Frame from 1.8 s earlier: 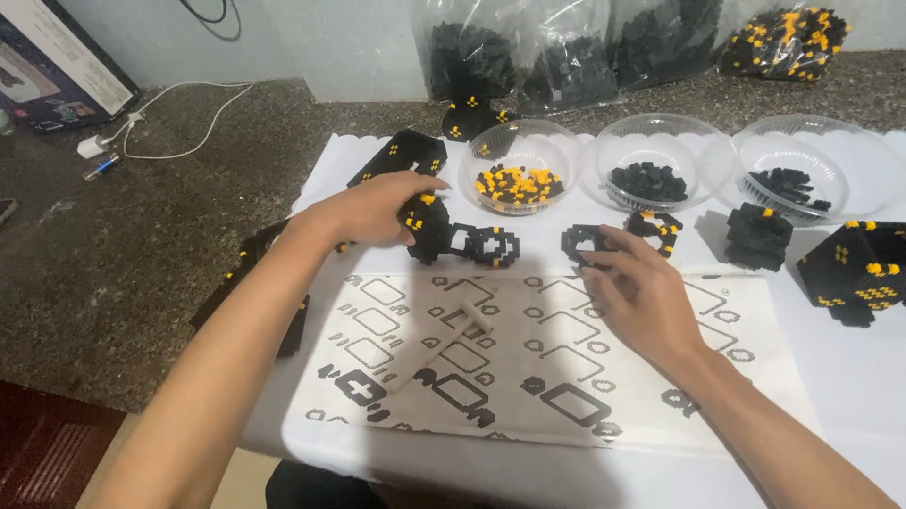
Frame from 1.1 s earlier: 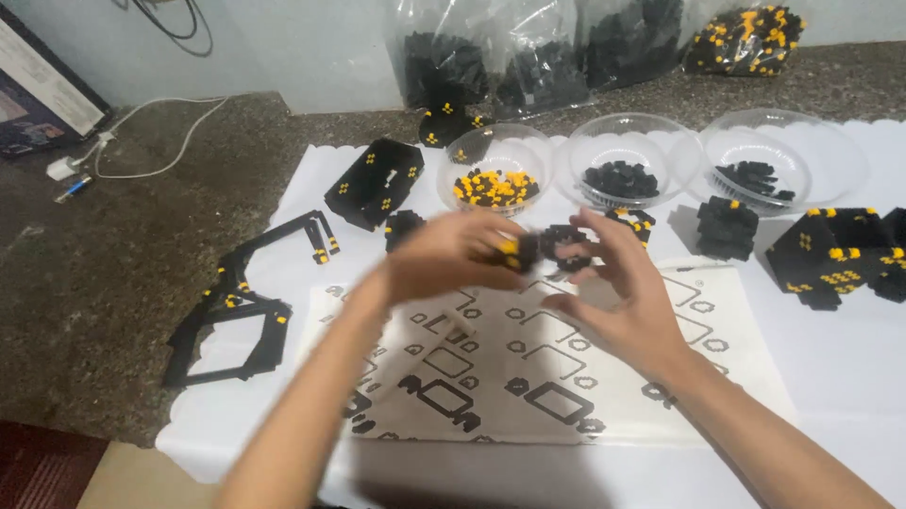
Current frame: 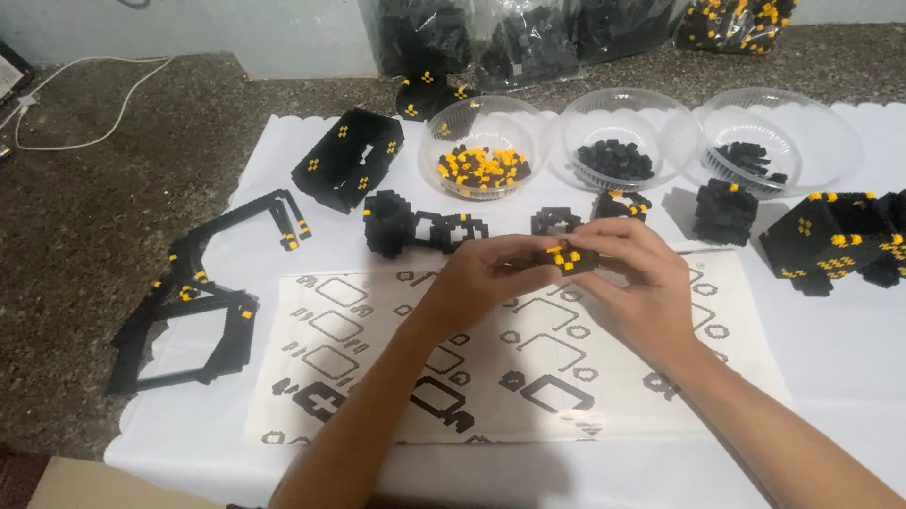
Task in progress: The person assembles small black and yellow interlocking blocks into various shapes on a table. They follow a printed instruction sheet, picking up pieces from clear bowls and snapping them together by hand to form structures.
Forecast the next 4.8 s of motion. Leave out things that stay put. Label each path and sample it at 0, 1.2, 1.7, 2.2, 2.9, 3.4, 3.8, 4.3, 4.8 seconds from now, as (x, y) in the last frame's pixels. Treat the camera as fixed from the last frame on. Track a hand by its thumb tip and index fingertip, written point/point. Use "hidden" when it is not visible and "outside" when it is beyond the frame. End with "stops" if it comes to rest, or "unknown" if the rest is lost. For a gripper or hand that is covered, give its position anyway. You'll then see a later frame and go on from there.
black and yellow block ring, thick: (572, 259) (571, 253) (555, 259) (555, 266) (542, 276) (544, 280) (559, 281) (545, 292) (545, 296)
black block ring with yellow marks: (566, 259) (565, 253) (551, 260) (550, 266) (537, 276) (539, 281) (555, 281) (540, 292) (541, 297)
black block ring with yellow marks: (561, 259) (560, 253) (546, 260) (544, 267) (532, 277) (533, 281) (549, 282) (535, 293) (536, 298)
printed instruction sheet: (512, 349) (512, 349) (512, 349) (512, 349) (512, 349) (512, 349) (549, 358) (556, 361) (548, 361)
left hand: (554, 280)/(559, 245) (559, 281)/(559, 233) (549, 278)/(557, 230) (475, 349)/(470, 300) (282, 367)/(283, 333) (382, 443)/(396, 402) (528, 483)/(525, 425) stops
right hand: (565, 277)/(571, 238) (567, 277)/(578, 225) (571, 257)/(560, 241) (563, 264)/(545, 250) (555, 278)/(549, 268) (556, 282)/(546, 259) (571, 279)/(563, 261) (555, 292)/(547, 269) (554, 295)/(545, 273)

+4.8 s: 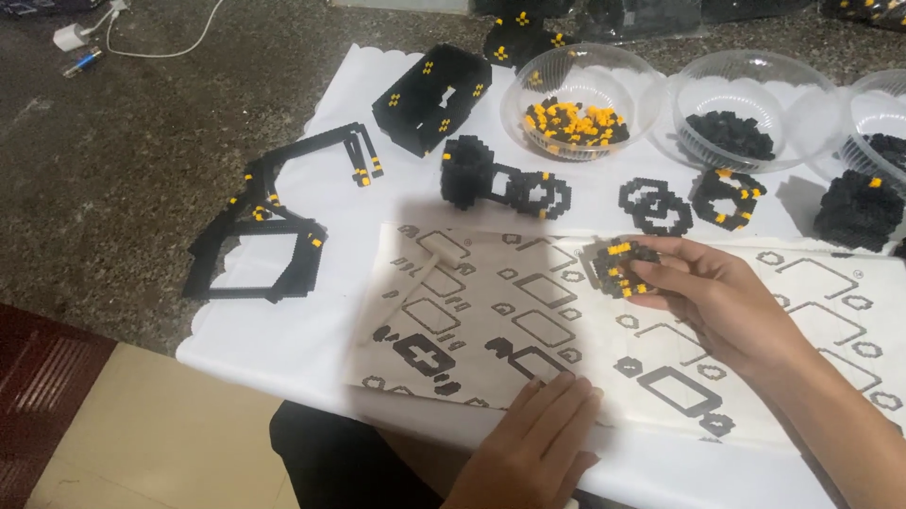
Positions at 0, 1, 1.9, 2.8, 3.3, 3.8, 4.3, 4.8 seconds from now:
black and yellow block ring, thick: (627, 269) (624, 266) (631, 259) (622, 262) (625, 261) (632, 255) (673, 216) (665, 224)
black block ring with yellow marks: (621, 269) (619, 266) (625, 259) (616, 262) (619, 260) (626, 254) (667, 215) (660, 223)
black block ring with yellow marks: (616, 269) (613, 267) (619, 258) (610, 261) (613, 260) (620, 254) (661, 214) (654, 222)
chunky black block cylinder with a yellow dot: (467, 171) (467, 171) (467, 171) (467, 171) (467, 171) (470, 169) (471, 172) (540, 205)
small white plastic hammer: (425, 270) (401, 260) (413, 259) (373, 267) stops
left hand: (595, 456)/(594, 398) (359, 281)/(371, 258) (430, 302)/(436, 272) (526, 391)/(523, 307) (486, 251)/(460, 185) (475, 207)/(446, 134) (475, 197)/(466, 135) (533, 227)/(536, 178)
right hand: (640, 267)/(629, 244) (640, 265)/(629, 249) (646, 257)/(637, 245) (641, 265)/(629, 241) (642, 262)/(629, 244) (657, 251)/(636, 243) (699, 222)/(679, 203) (692, 226)/(675, 208)

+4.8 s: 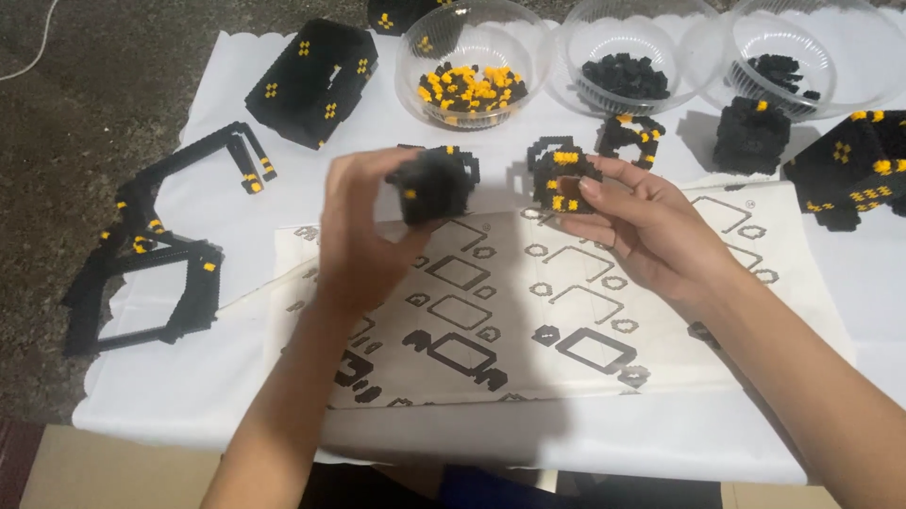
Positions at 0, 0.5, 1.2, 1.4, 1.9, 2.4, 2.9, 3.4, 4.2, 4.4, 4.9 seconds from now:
black and yellow block ring, thick: (569, 182) (567, 186) (570, 180) (564, 190) (556, 191) (579, 190) (579, 196) (582, 197) (577, 206) (581, 217) (588, 223)
black block ring with yellow marks: (563, 182) (561, 186) (563, 181) (555, 191) (534, 191) (496, 186) (495, 213) (488, 217) (483, 229) (483, 235) (484, 239)
black block ring with yellow marks: (558, 182) (550, 185) (555, 178) (552, 186) (534, 184) (492, 178) (492, 204) (486, 208) (480, 217) (478, 223) (447, 230)
chunky black block cylinder with a yellow dot: (430, 187) (363, 161) (351, 166) stops
left hand: (433, 210)/(415, 160) (380, 197)/(332, 129) (359, 197)/(305, 137) (443, 191)/(399, 127) (526, 223)/(531, 146) (484, 221)/(488, 147) (474, 246)/(493, 176) (473, 249)/(482, 183) (460, 261)/(475, 202) (457, 270)/(473, 206) (426, 267)/(444, 214)
right hand: (591, 181)/(578, 164) (584, 184)/(575, 156) (587, 185)/(580, 151) (574, 207)/(562, 158) (578, 179)/(554, 166) (608, 171)/(577, 163) (604, 178)/(576, 170) (599, 174)/(578, 169) (591, 181)/(569, 178) (588, 199)/(568, 201) (593, 206)/(575, 206)

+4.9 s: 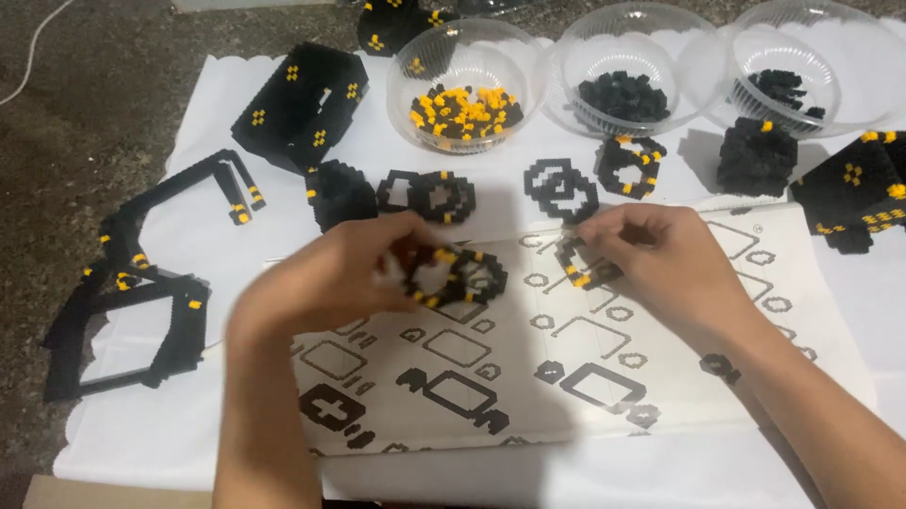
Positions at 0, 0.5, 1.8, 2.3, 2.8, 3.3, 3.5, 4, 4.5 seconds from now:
black and yellow block ring, thick: (585, 260) (577, 265) (590, 223) (595, 219) (568, 249) (580, 226) (597, 206) (581, 206) (584, 210)
black block ring with yellow marks: (477, 277) (477, 277) (478, 275) (477, 263) (483, 200) (487, 192) (498, 202) (507, 226) (521, 200)
black block ring with yellow marks: (435, 277) (408, 304) hidden hidden (413, 304) stops
left hand: (415, 311)/(433, 252) (370, 338)/(404, 277) (477, 307)/(503, 257) (488, 291)/(502, 248) (488, 223)/(480, 176) (500, 231)/(482, 166) (516, 231)/(498, 189) (539, 249)/(505, 209) (551, 214)/(518, 174)
right hand: (590, 243)/(571, 241) (579, 237)/(573, 254) (608, 205)/(584, 203) (618, 196)/(592, 192) (574, 251)/(560, 227) (592, 233)/(583, 205) (608, 209)/(611, 192) (605, 226)/(604, 189) (606, 241)/(609, 208)

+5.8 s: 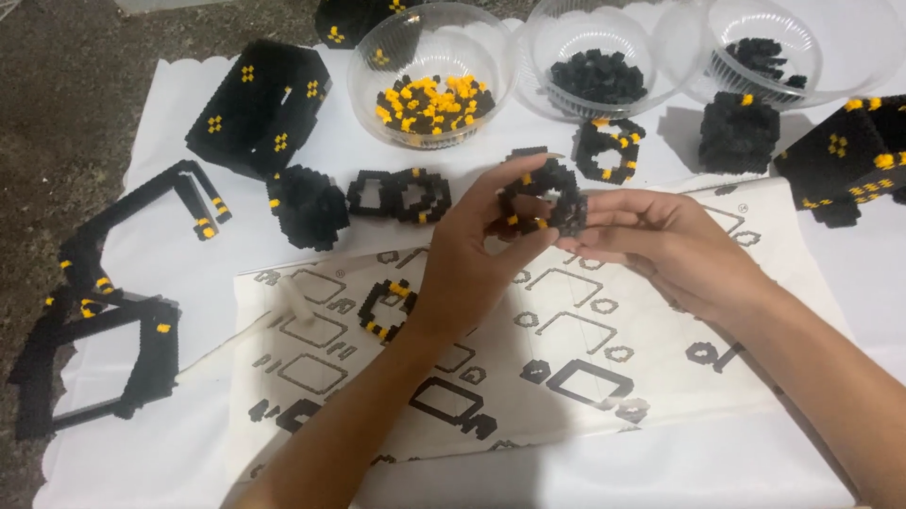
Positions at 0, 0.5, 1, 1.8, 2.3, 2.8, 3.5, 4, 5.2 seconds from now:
black and yellow block ring, thick: (561, 206) (562, 201) (570, 195) (573, 193) (566, 198) (568, 198) (569, 197) (560, 202) (553, 202)
black block ring with yellow marks: (532, 199) (504, 193) (500, 193) (479, 190) (491, 188) (508, 192) (523, 195) (517, 182) (524, 187)
left hand: (549, 232)/(543, 161) (533, 221)/(519, 157) (526, 222)/(517, 159) (512, 217)/(492, 159) (524, 218)/(505, 154) (536, 224)/(505, 160) (546, 223)/(539, 156) (538, 214)/(519, 143) (537, 219)/(520, 145)
right hand: (596, 233)/(574, 212) (588, 248)/(567, 219) (593, 223)/(597, 220) (606, 211)/(589, 209) (597, 221)/(586, 209) (589, 228)/(582, 217) (588, 233)/(578, 215) (586, 234)/(569, 214) (585, 238)/(577, 217)

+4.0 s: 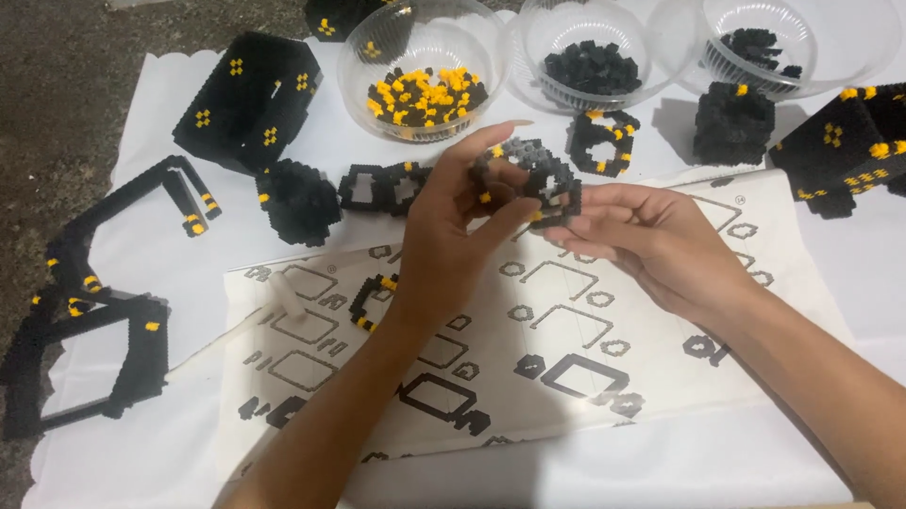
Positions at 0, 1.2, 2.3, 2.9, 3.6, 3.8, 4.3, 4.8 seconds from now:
black block ring with yellow marks: (508, 173) (514, 177) (535, 200) (534, 201) (533, 203) (534, 206) (545, 208) (548, 211)
left hand: (530, 205)/(509, 133) (528, 211)/(510, 134) (546, 234)/(543, 163) (546, 232)/(543, 167) (549, 235)/(543, 171) (550, 237)/(544, 171) (558, 244)/(548, 162) (567, 246)/(551, 175)
right hand: (579, 226)/(562, 206) (578, 230)/(570, 209) (576, 241)/(570, 209) (572, 246)/(557, 214) (570, 253)/(565, 214) (565, 254)/(562, 217) (575, 236)/(579, 213) (583, 228)/(551, 215)

